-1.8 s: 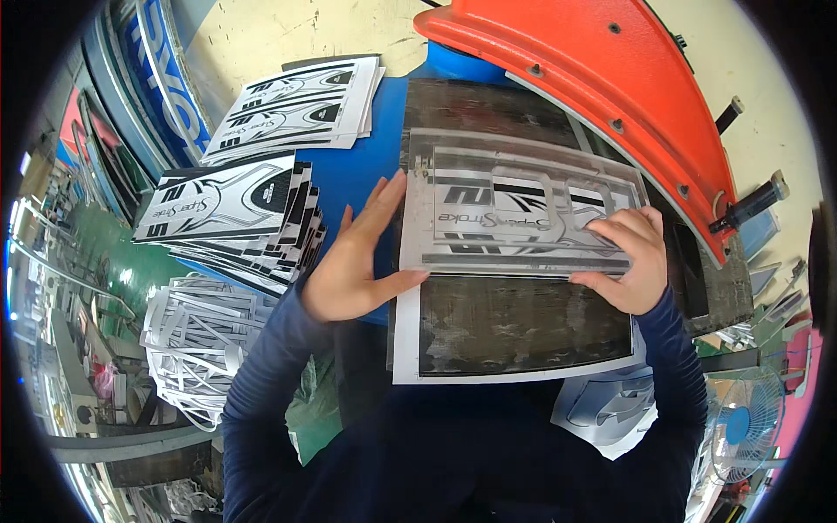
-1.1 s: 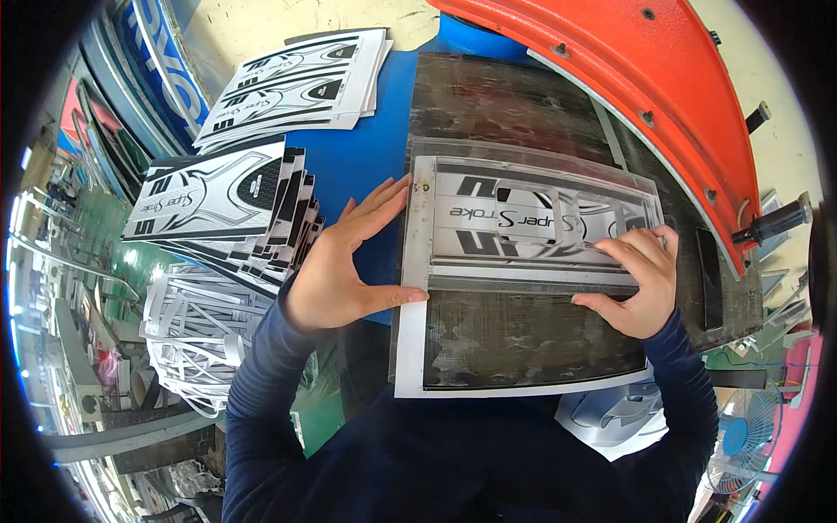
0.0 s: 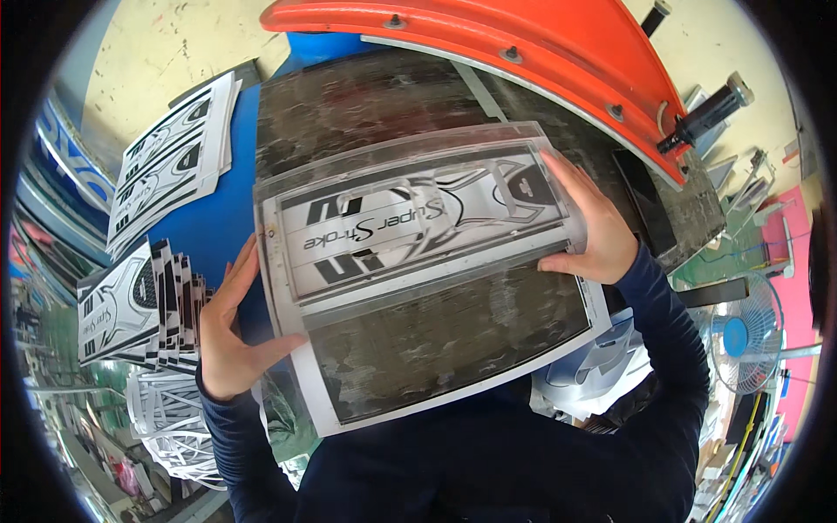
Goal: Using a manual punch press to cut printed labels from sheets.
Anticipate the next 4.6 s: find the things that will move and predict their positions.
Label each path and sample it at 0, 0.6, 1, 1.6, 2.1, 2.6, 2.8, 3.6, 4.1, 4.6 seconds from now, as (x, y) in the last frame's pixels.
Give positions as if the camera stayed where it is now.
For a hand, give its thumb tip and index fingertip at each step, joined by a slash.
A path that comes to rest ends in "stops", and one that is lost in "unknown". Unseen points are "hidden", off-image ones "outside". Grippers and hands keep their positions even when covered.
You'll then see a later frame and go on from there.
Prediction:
red punch press swing head: (523, 39) (523, 39) (523, 39) (523, 39) (523, 39) (523, 39) (523, 39) (523, 39) outside outside
left hand: (297, 345)/(262, 246) (292, 347)/(254, 247) (288, 347)/(253, 246) (293, 346)/(253, 247) (292, 347)/(254, 247) (287, 347)/(254, 249) (289, 347)/(257, 248) (307, 341)/(266, 242) (276, 336)/(237, 234) (329, 375)/(262, 262)

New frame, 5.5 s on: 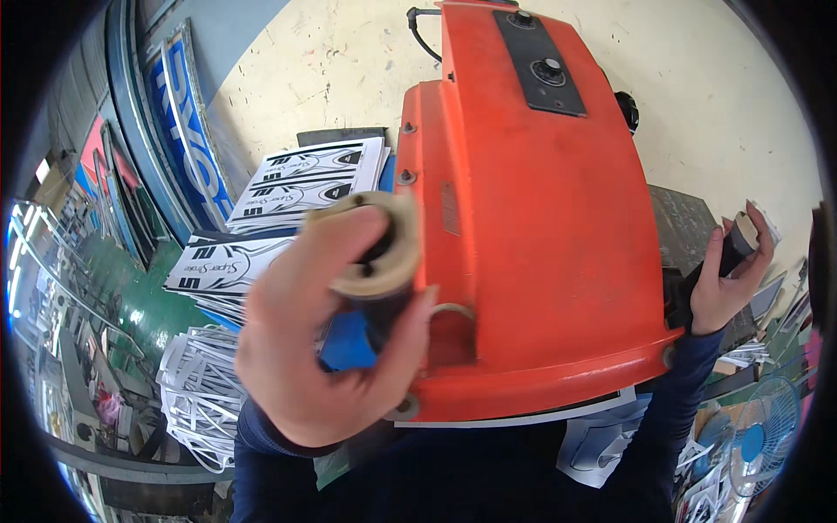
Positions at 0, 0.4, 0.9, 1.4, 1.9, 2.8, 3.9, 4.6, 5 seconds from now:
clear acrylic cutting die: (511, 288) (511, 288) (511, 288) (511, 288) (511, 288) (511, 288) (620, 203) (673, 221) (671, 217)
red punch press swing head: (536, 216) (515, 229) (521, 230) (576, 204) (589, 158) (553, 108) stops
SuperStroke 5 printed label: (514, 296) (514, 296) (514, 296) (514, 296) (514, 296) (514, 296) (514, 296) (523, 294) (504, 191)
left hand: (396, 297)/(338, 206) (334, 278)/(263, 228) (362, 388)/(203, 231) (425, 355)/(387, 258) (425, 352)/(392, 262) (420, 353)/(396, 263) (457, 334)/(460, 273) (518, 319)/(526, 294) (465, 239)/(460, 231)
right hand: (723, 225)/(758, 205) (705, 245)/(739, 230) (714, 237)/(762, 210) (734, 210)/(767, 203) (739, 228)/(731, 236) (593, 308)/(601, 269) (637, 301)/(619, 264) (683, 293)/(640, 263) (676, 295)/(640, 263)

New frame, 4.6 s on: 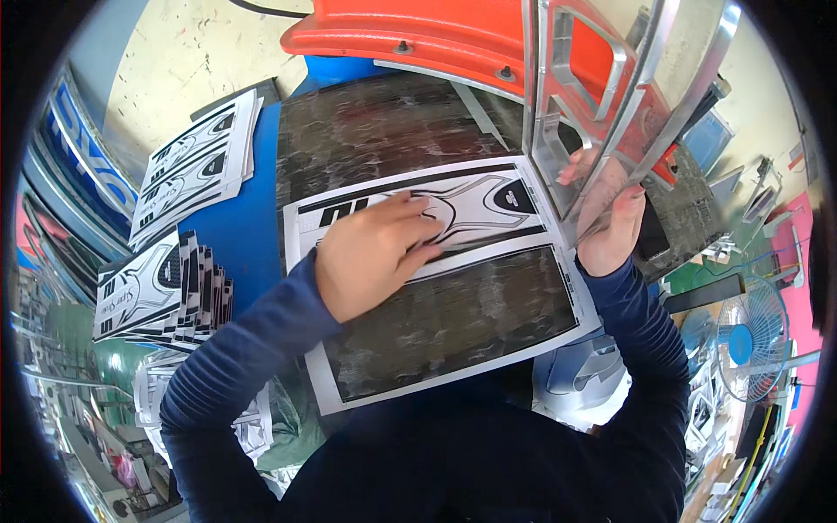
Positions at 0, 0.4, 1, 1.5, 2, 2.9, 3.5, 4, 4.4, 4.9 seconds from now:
clear acrylic cutting die: (615, 98) (610, 94) (586, 84) (622, 86) (622, 147) (636, 138) (629, 135) (659, 133) (666, 90) (436, 172)
white label sheet with cut-out window: (442, 264) (442, 264) (442, 264) (446, 268) (227, 401) (227, 401) (227, 401) hidden hidden hidden
SuperStroke 5 printed label: (432, 220) (371, 104) (145, 288) stops
white sheet printed with SuperStroke 2 labels: (196, 163) (196, 163) (196, 163) (196, 163) (196, 163) (206, 158) (191, 116) (397, 209) (412, 213) (412, 213)
SuperStroke 2 printed label: hidden hidden hidden hidden hidden hidden hidden (402, 250) (423, 254) (423, 254)
left hand: (430, 252)/(434, 220) (327, 176)/(322, 168) (130, 332)/(121, 300) (315, 370)/(301, 326) (96, 412)/(76, 391) (195, 196)/(191, 185) (149, 120)/(151, 121) (419, 294)/(456, 251) (388, 295)/(397, 224) (329, 313)/(311, 230)
right hand: (645, 195)/(577, 158) (635, 197)/(576, 158) (662, 188)/(604, 148) (691, 208)/(641, 148) (690, 227)/(646, 174) (692, 241)/(639, 190) (689, 240)/(635, 182) (699, 238)/(647, 180) (681, 229)/(656, 174) (530, 269)/(555, 199)

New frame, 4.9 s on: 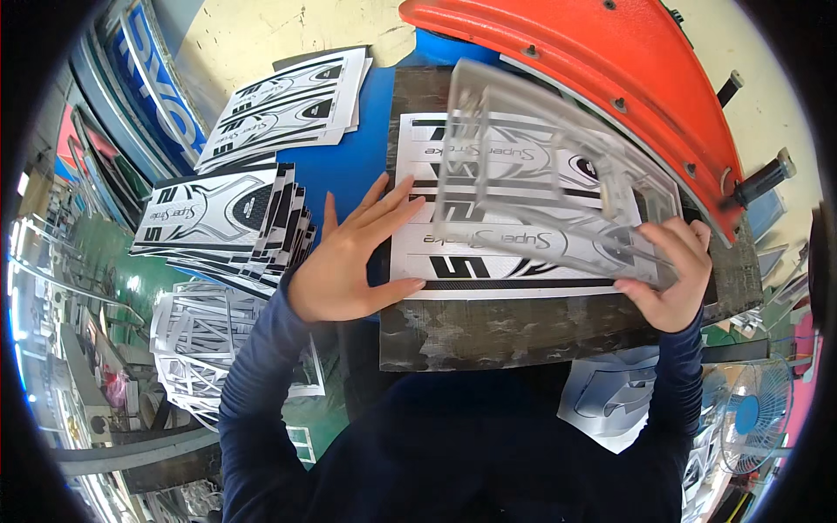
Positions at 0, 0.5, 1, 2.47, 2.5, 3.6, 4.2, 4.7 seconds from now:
clear acrylic cutting die: (556, 177) (508, 233) (502, 236) (521, 254) (552, 245) (548, 243) (542, 242) (515, 236)
left hand: (416, 284)/(420, 198) (396, 326)/(384, 198) (390, 324)/(385, 203) (374, 329)/(355, 210) (373, 329)/(355, 210) (370, 332)/(354, 213) (368, 335)/(354, 214) (380, 335)/(373, 211)
right hand: (615, 287)/(650, 230) (561, 321)/(590, 265) (554, 323)/(584, 267) unknown

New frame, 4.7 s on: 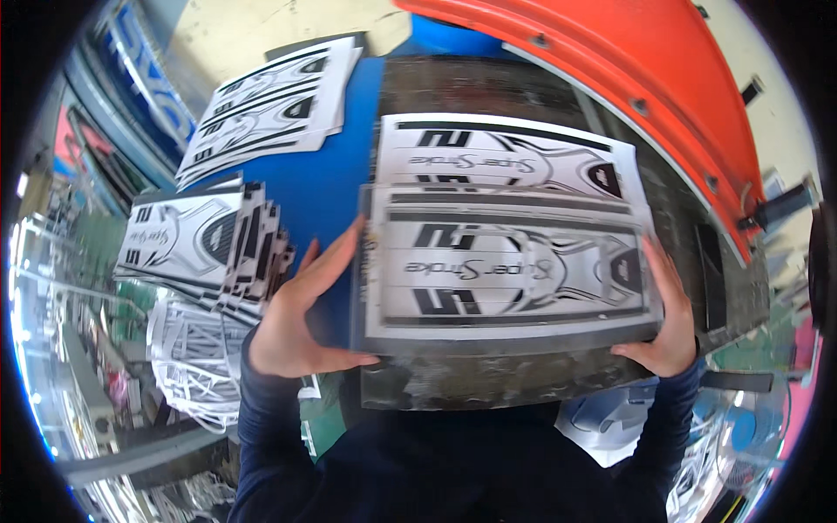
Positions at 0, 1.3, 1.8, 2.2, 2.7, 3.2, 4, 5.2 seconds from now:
red punch press swing head: (634, 72) (611, 34) (615, 57) (619, 102) (584, 157) (521, 169) (564, 137) (615, 34)
left hand: (365, 362)/(355, 232) (318, 345)/(329, 211) (386, 395)/(363, 221) (558, 445)/(754, 260) unknown
right hand: (611, 350)/(645, 243) (787, 168)/(783, 168) (793, 208)/(788, 213) (782, 371)/(774, 255) unknown

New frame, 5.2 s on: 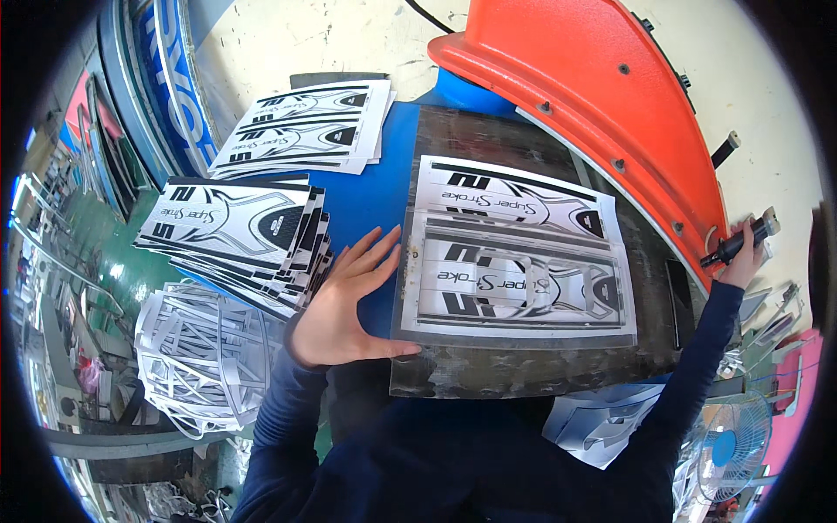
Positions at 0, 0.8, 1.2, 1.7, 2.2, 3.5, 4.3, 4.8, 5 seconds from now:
clear acrylic cutting die: (523, 281) (526, 253) (699, 218) (708, 244) (708, 247) (689, 199) (545, 243) (517, 264) (514, 265)
red punch press swing head: (608, 102) (616, 124) stops
white sheet printed with SuperStroke 2 labels: (521, 245) (521, 245) (521, 245) (521, 245) (521, 245) (530, 245) (522, 313) (509, 323) (509, 323)
SuperStroke 2 printed label: (521, 285) (521, 285) (521, 285) (527, 288) (537, 283) (222, 212) stops
left hand: (409, 350)/(401, 247) (423, 342)/(413, 247) (501, 319)/(516, 285) (522, 335)/(530, 284) (527, 293)/(522, 287) (485, 308)/(493, 234) (414, 314)/(419, 242) (409, 329)/(406, 234) (408, 329)/(404, 235)
right hand: (746, 222)/(746, 221) (562, 354)/(592, 301) (664, 334)/(656, 282) (686, 332)/(663, 280) (690, 329)/(660, 274) (678, 330)/(673, 289) (580, 327)/(609, 278) (551, 338)/(577, 287) (548, 338)/(575, 290)

